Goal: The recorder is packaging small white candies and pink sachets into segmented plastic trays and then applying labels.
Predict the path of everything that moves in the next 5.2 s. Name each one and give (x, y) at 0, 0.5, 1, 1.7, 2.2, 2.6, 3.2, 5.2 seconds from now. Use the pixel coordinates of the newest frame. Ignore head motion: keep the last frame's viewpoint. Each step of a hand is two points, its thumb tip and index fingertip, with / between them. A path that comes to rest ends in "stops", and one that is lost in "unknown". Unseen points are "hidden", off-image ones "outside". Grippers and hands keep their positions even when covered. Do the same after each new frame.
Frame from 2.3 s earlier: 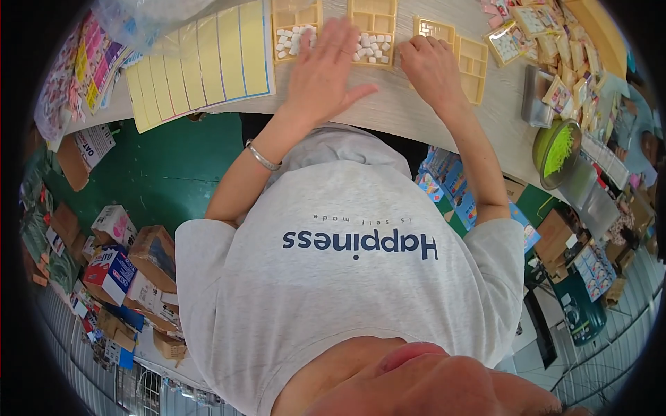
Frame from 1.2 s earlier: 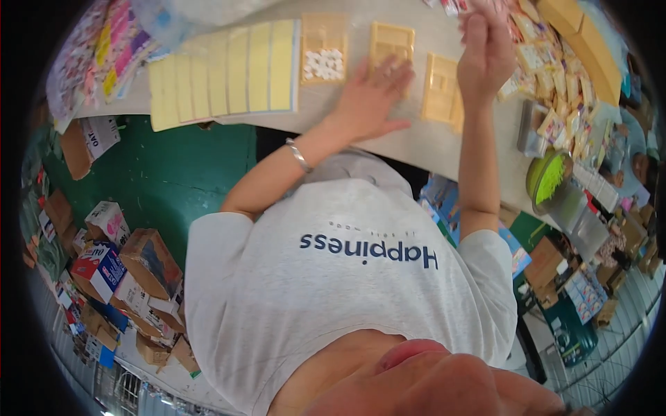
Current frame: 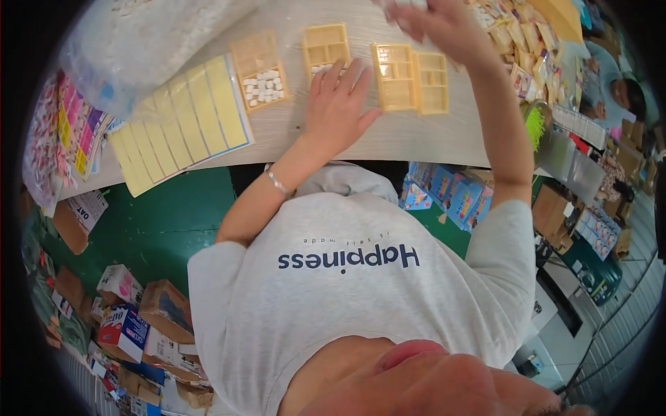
yellow segmented plastic tray: (394, 77) (394, 77) (394, 77) (394, 77) (394, 77) (386, 67) (387, 61) (377, 52)
handful of white candies: (401, 5) (374, 92) (382, 86) (386, 84) (375, 79) (375, 79) (381, 72) (382, 70)
left hand: (373, 112)/(364, 76) (365, 99)/(389, 43) (370, 96)/(372, 73) (378, 113)/(387, 76) (379, 117)/(376, 111) (371, 102)/(369, 103) (376, 114)/(376, 77) (375, 78)/(388, 52)
right hand: (374, 11)/(364, 4) (384, 91)/(375, 85) (405, 90)/(403, 81) (407, 89)/(407, 79) (397, 100)/(398, 95) (389, 89)/(389, 82) (399, 82)/(399, 74) (396, 82)/(396, 73)

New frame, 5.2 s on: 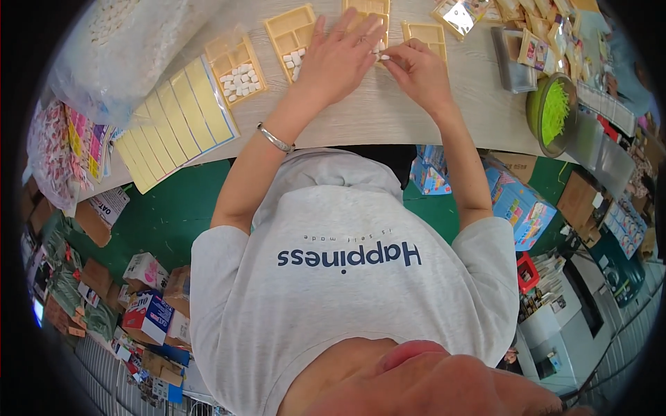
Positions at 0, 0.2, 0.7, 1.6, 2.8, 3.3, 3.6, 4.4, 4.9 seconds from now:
yellow segmented plastic tray: (365, 28) (365, 29) (365, 29) (351, 26) (338, 22) stops
yellow segmented plastic tray: (426, 54) (426, 54) (426, 54) (408, 40) (409, 50) stops
handful of white candies: (375, 47) (374, 47) (372, 46) (357, 42) hidden (343, 37) stops
left hand: (367, 57)/(378, 28) (384, 80)/(386, 37) (375, 86)/(377, 39) (374, 86)/(365, 34) (364, 72)/(355, 33) (360, 68)/(345, 26) (359, 69)/(345, 27) (307, 128)/(292, 85) (330, 122)/(321, 78)
right hand: (391, 59)/(390, 50) (431, 54)/(427, 49) (443, 77)/(445, 70) (380, 55)/(380, 47) outside (366, 34)/(371, 27) (366, 30)/(364, 23) outside unknown

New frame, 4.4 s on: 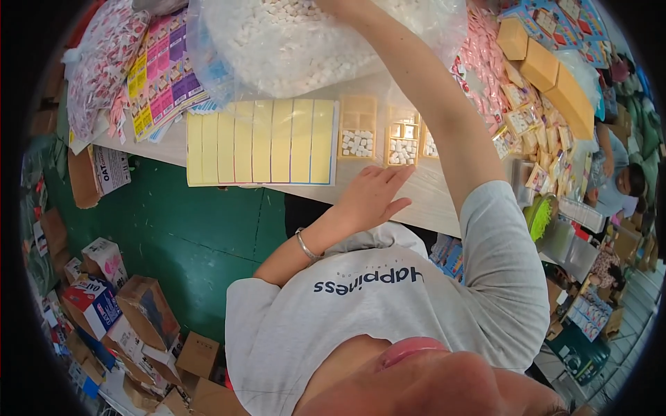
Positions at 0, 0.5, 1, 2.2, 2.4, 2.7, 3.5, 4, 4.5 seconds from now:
handful of white candies: hidden hidden (510, 171) (491, 187) (491, 187) (490, 182) (490, 188) (486, 189) (483, 190)
left hand: (408, 202)/(412, 167) (424, 203)/(432, 172) (452, 183)/(460, 161) (453, 209)/(467, 171) (450, 212)/(464, 174) (461, 212)/(472, 175) (455, 196)/(466, 165) (455, 201)/(468, 170) (459, 175)/(457, 133)
right hand: outside outside (491, 143)/(485, 141) (469, 186)/(473, 180) (473, 184)/(475, 178) (476, 188)/(480, 182) (470, 184)/(473, 179) (468, 178)/(470, 176) (471, 172)/(471, 172)

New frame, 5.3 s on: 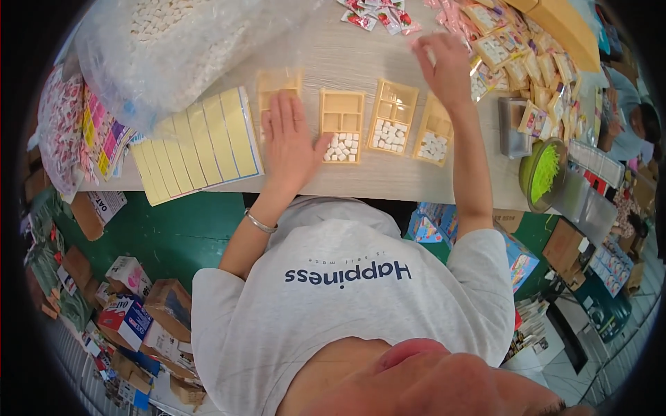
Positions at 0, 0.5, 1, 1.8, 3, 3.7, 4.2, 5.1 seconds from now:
yellow segmented plastic tray: (280, 104) (305, 100) (309, 110) hidden (317, 105) stops
yellow segmented plastic tray: (340, 127) (340, 127) (357, 124) stops
pink sachet: (414, 45) (409, 95) stops
pink sachet: hidden (440, 43) (413, 60) (361, 99) stops
pink sachet: hidden hidden hidden (430, 46) (320, 82) stops
pink sachet: hidden hidden hidden hidden (466, 92) (444, 111) stops
thin green plastic sticks: hidden hidden hidden hidden hidden hidden (553, 168) (435, 113)
left hand: (328, 132)/(291, 97) (351, 156)/(328, 101) (355, 144)/(331, 104) unknown
right hand: (420, 46)/(426, 44) (445, 36)/(449, 36) (371, 97)/(373, 97) (428, 42)/(442, 48) (456, 82)/(458, 81) (543, 157)/(549, 156) (554, 167)/(555, 163) (450, 125)/(445, 100)

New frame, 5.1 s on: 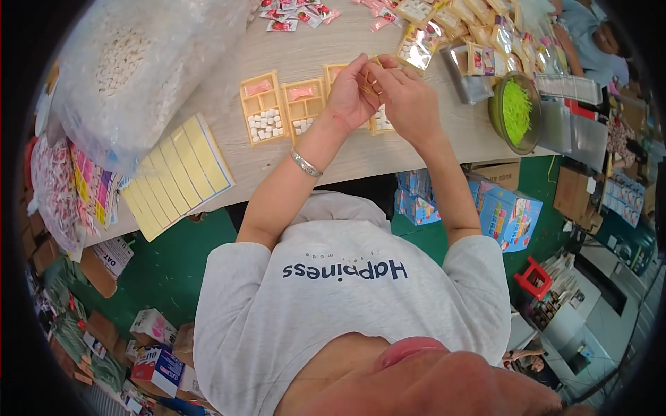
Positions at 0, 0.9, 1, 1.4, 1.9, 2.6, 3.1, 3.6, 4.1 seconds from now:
strawberry-print sachet: hidden hidden hidden hidden hidden hidden (322, 17) (300, 84) (299, 84)
thin green plastic sticks: (369, 79) (358, 91) (351, 91) (338, 79) (321, 79) (299, 80) hidden hidden hidden
left hand: (363, 57)/(387, 59) (342, 71)/(353, 76) (342, 72)/(355, 74) (310, 81)/(322, 83) (316, 120)/(313, 112) (294, 82)/(276, 66) (293, 28)/(291, 27) (284, 32)/(280, 29) (279, 30)/(273, 29)
right hand: (387, 84)/(371, 62) (374, 96)/(367, 85) (353, 99)/(349, 85) (361, 72)/(360, 67) (318, 114)/(316, 108) (312, 76)/(314, 73) (327, 25)/(336, 24) (311, 72)/(307, 70) (329, 10)/(340, 12)

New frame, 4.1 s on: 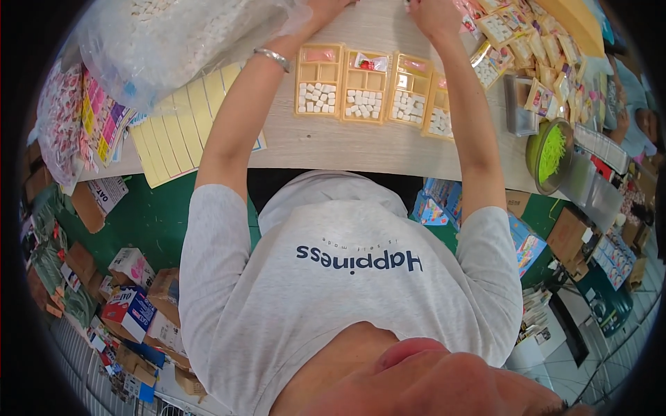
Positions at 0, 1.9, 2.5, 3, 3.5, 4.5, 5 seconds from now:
strawberry-print sachet: (410, 4) (416, 68) stops
strawberry-print sachet: hidden (289, 48) hidden hidden (241, 16) (457, 98) (465, 83)
left hand: outside (278, 49)/(275, 29) (229, 27)/(228, 15) (236, 13)/(240, 3) (233, 19)/(236, 8) (435, 98)/(437, 84) (429, 111)/(426, 65)
right hand: outside/(425, 5) (551, 161)/(555, 160) (528, 87)/(528, 80) (305, 35)/(304, 31) (268, 52)/(276, 49) (463, 104)/(461, 98) (473, 84)/(471, 80)

